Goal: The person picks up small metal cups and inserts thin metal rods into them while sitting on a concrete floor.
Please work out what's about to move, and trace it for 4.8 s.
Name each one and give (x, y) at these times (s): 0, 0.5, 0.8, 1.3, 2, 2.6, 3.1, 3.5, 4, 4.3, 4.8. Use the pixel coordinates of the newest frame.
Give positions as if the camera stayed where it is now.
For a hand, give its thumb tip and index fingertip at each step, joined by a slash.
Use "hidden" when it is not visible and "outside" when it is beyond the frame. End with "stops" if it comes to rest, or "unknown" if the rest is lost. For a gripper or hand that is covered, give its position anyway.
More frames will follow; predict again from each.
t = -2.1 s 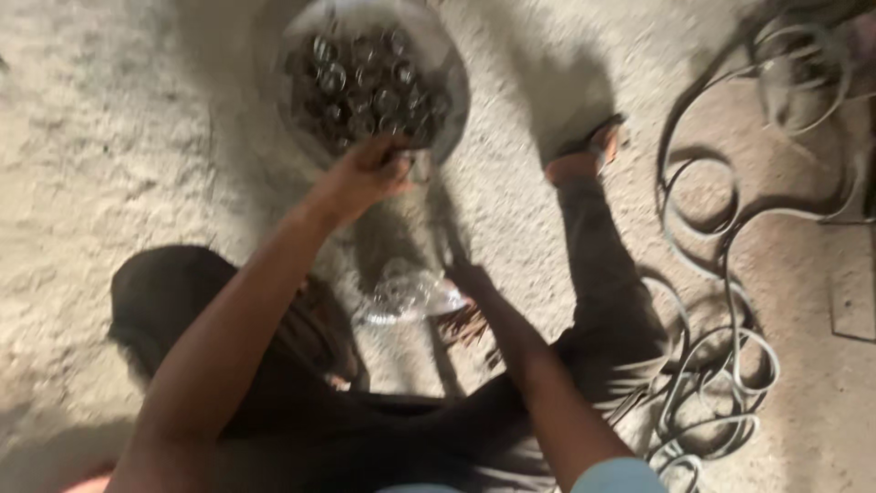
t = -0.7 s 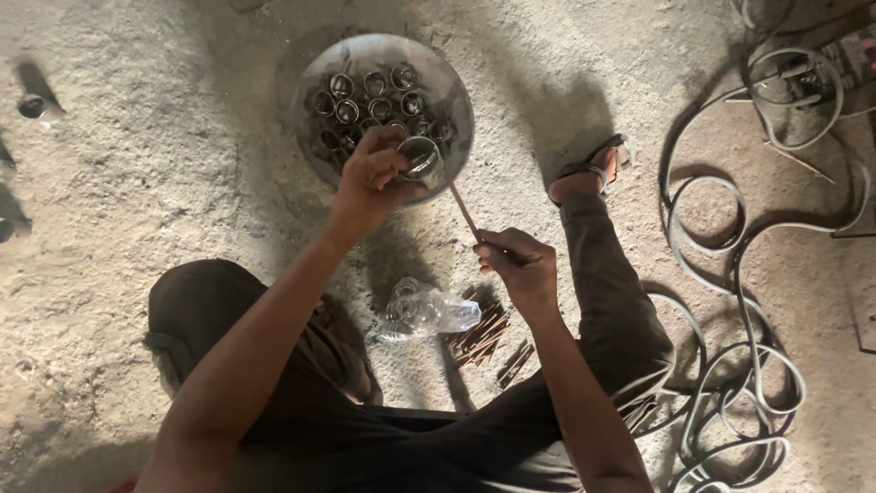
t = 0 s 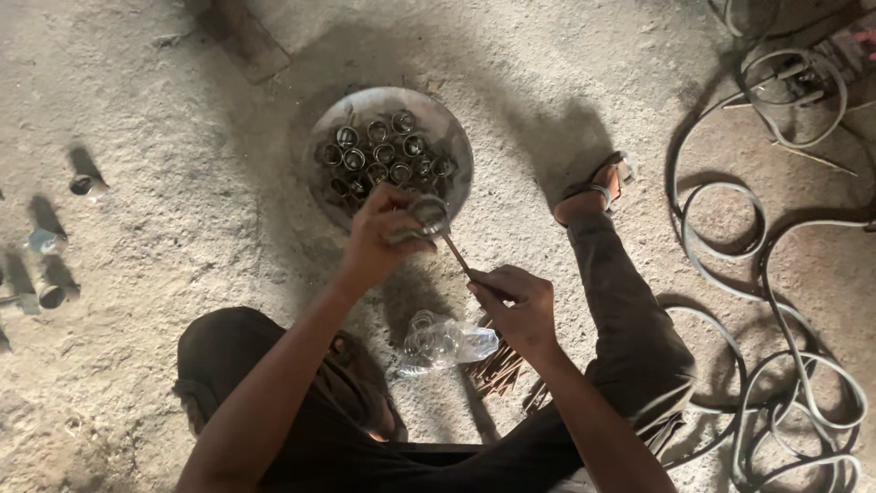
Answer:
small metal cup: (428, 216) (443, 231) (456, 239) (483, 241) (469, 193) (409, 159) (406, 147) hidden hidden hidden hidden
thin metal rod: (457, 255) (463, 263) (468, 263) (491, 255) (469, 200) hidden hidden hidden hidden hidden hidden
round metal pan of cups: (387, 162) (387, 162) (387, 162) (387, 162) (387, 162) (387, 162) (387, 162) (374, 167) (383, 162) (379, 137) (406, 196)
left hand: (435, 248)/(429, 228) (448, 263)/(444, 246) (461, 275)/(461, 257) (474, 268)/(478, 252) (204, 119)/(181, 109) (204, 151)/(193, 149) (228, 146)/(228, 144) (209, 145)/(207, 144) (184, 148)/(179, 148) (191, 147)/(189, 144) (208, 130)/(211, 130)
right hand: (472, 288)/(472, 273) (475, 286)/(471, 273) (479, 276)/(479, 269) (502, 251)/(504, 243) (470, 196)/(474, 201) (404, 149)/(415, 149) (396, 154)/(401, 155) (439, 199)/(442, 197) (440, 214)/(437, 206) (430, 198)/(431, 192) (463, 254)/(464, 246)

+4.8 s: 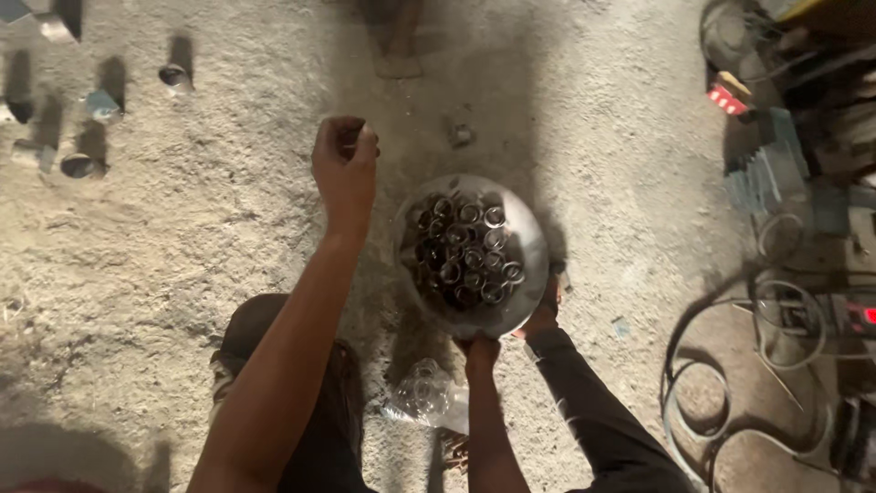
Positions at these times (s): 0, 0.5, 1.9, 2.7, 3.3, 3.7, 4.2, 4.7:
round metal pan of cups: (471, 256) (470, 289) (406, 184) stops
small metal cup: (461, 136) (461, 136) (520, 251) (514, 288) stops
clear plastic bag of springs: (428, 397) (428, 397) (428, 397) (428, 397) (451, 410) (459, 430) (442, 431) (427, 415)
left hand: (367, 127)/(367, 127) (453, 144)/(449, 134) (514, 262)/(513, 254) (462, 302)/(455, 292) (429, 367)/(431, 332) (447, 356)/(438, 324) (255, 279)/(244, 254) (93, 231)/(44, 200)
right hand: (477, 323)/(480, 315) (473, 382)/(474, 377) (424, 315)/(418, 307) (465, 395)/(471, 379) (455, 398)/(461, 377) (443, 397)/(463, 379) (458, 403)/(467, 384) unknown

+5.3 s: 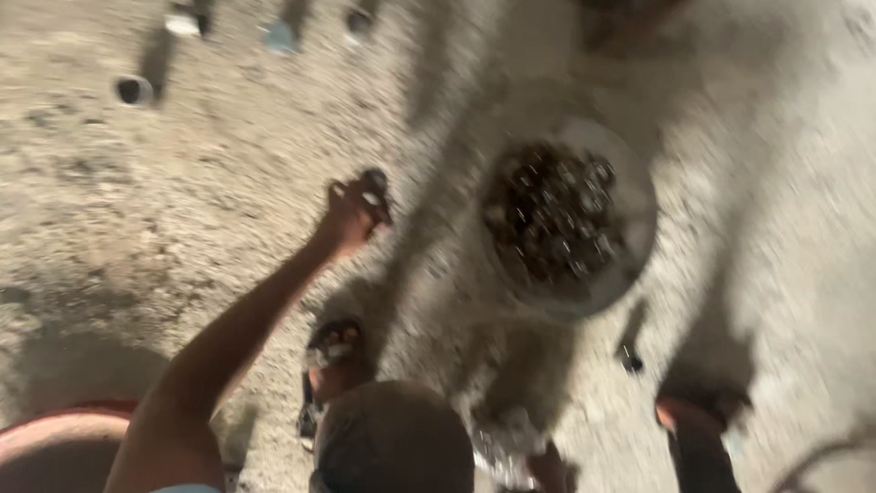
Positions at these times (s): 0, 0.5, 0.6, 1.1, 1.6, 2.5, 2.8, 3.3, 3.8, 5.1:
small metal cup: (374, 183) (535, 378) (535, 378) (551, 379) (565, 361) stops
small metal cup: (342, 193) (507, 367) stops
small metal spring: hidden hidden hidden hidden hidden (584, 413) (639, 369) (614, 356) (562, 355) hidden
clear plastic bag of springs: (505, 446) outside outside outside (521, 446) (524, 455) stops
left hand: (378, 220)/(380, 201) (495, 353)/(505, 349) (488, 335)/(492, 330) (834, 468)/(857, 433) (719, 384)/(740, 354) (689, 342)/(717, 304) (674, 333)/(703, 288) (665, 321)/(689, 279) (668, 327)/(700, 289) (547, 344)/(552, 325)
right hand: (506, 414)/(528, 392) (532, 455)/(542, 441) (548, 442)/(563, 431) (524, 363)/(540, 352) (517, 446)/(521, 451) (592, 416)/(600, 395) (639, 367)/(653, 363) (593, 352)/(607, 346) (555, 360)/(568, 350) (539, 440)/(529, 436)

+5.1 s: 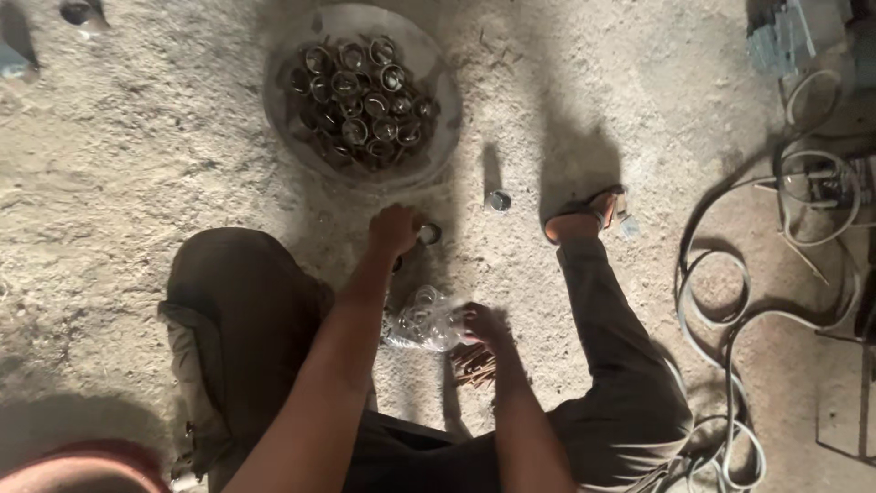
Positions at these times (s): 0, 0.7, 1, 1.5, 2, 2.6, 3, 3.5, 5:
small metal cup: (430, 233) (435, 229) (486, 199) (506, 201) (505, 188) (515, 232) (518, 247) (534, 246) (663, 311)
thin metal rod: hidden hidden hidden hidden (488, 333) (514, 220) (534, 214) (521, 249) (504, 279)
left hand: (415, 230)/(413, 213) (429, 236)/(431, 221) (479, 204)/(474, 188) (470, 200)/(480, 192) (476, 167)/(483, 170) (481, 232)/(487, 223) (475, 241)/(487, 220) (479, 228)/(483, 218) (479, 274)/(509, 219)
right hand: (459, 309)/(451, 311) (453, 317)/(452, 308) (474, 296)/(475, 291) (477, 325)/(483, 311) (494, 330)/(501, 323) (509, 237)/(502, 237) (520, 230)/(514, 231) (523, 279)/(520, 277) (510, 298)/(512, 293)

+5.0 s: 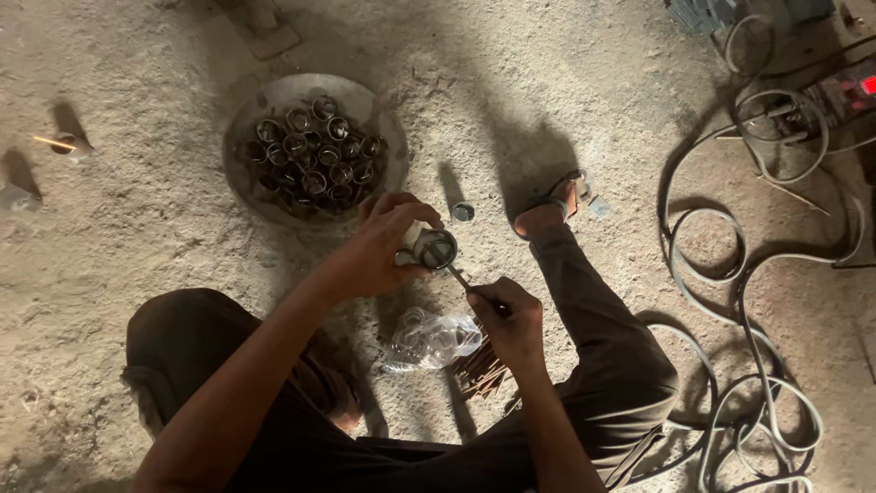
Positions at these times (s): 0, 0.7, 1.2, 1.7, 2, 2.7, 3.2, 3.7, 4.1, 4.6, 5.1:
small metal cup: (435, 249) (432, 258) (434, 266) (440, 275) (440, 277) (413, 160) (366, 102) (366, 110) stops
small metal cup: (404, 257) (404, 257) (404, 257) (404, 257) (404, 257) (404, 257) (404, 257) (404, 257) (411, 254) (418, 211) (393, 188)
thin metal rod: (461, 281) (457, 286) (458, 289) (447, 290) (451, 281) (428, 170) (379, 116) hidden hidden hidden hidden
left hand: (430, 281)/(440, 224) (425, 286)/(442, 233) (426, 301)/(456, 237) (428, 312)/(462, 250) (442, 313)/(469, 252) (311, 151)/(284, 110) (328, 174)/(295, 131) (322, 176)/(302, 138) (373, 209)/(368, 177) (423, 228)/(421, 222) (398, 195)/(394, 193)
right hand: (471, 297)/(472, 293) (462, 302)/(465, 291) (466, 304)/(467, 295) (455, 302)/(457, 295) (466, 288)/(467, 290) (430, 166)/(442, 168) (384, 114)/(392, 110) (441, 175)/(441, 179) (423, 248)/(428, 259) (442, 212)/(442, 221) (501, 296)/(504, 304)

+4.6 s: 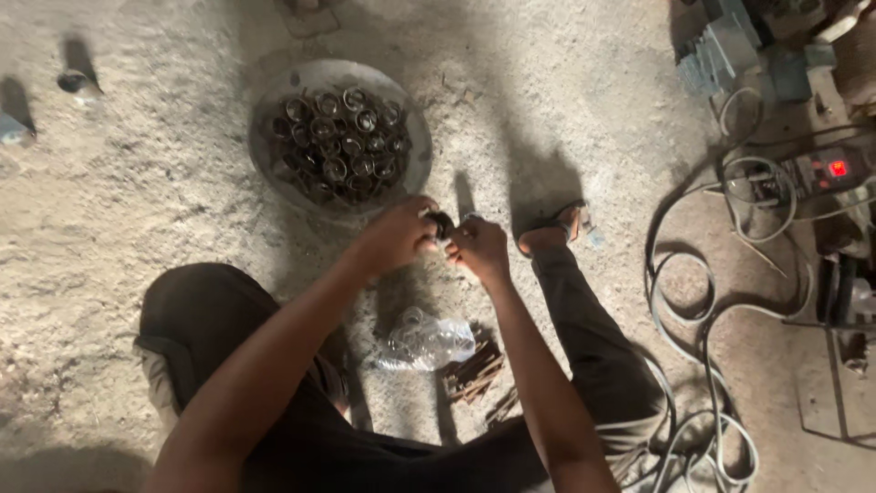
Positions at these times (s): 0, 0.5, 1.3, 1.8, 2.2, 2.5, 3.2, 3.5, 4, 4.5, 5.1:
small metal cup: (438, 227) (414, 201) (441, 215) (449, 217) (455, 218) (457, 218) (485, 246) (487, 247) (490, 257) (489, 264) (481, 255)
thin metal rod: hidden hidden hidden (464, 266) (462, 271) (465, 271) (478, 287) (480, 288) (482, 293) (489, 284) (496, 284)
left hand: (434, 242)/(432, 236) (411, 206)/(406, 203) (434, 241)/(426, 219) (437, 248)/(430, 227) (442, 247)/(430, 226) (444, 248)/(433, 225) (464, 282)/(461, 259) (466, 282)/(460, 256) (473, 291)/(468, 271) (485, 298)/(481, 281) (484, 278)/(489, 270)
right hand: (452, 228)/(450, 236) (487, 312)/(489, 320) (501, 316)/(504, 315) (479, 313)/(475, 312) (479, 318)/(474, 313) (479, 318)/(476, 313) (487, 318)/(486, 317) (491, 318)/(490, 319) (490, 314)/(486, 313) (490, 307)/(488, 303) (500, 264)/(497, 266)

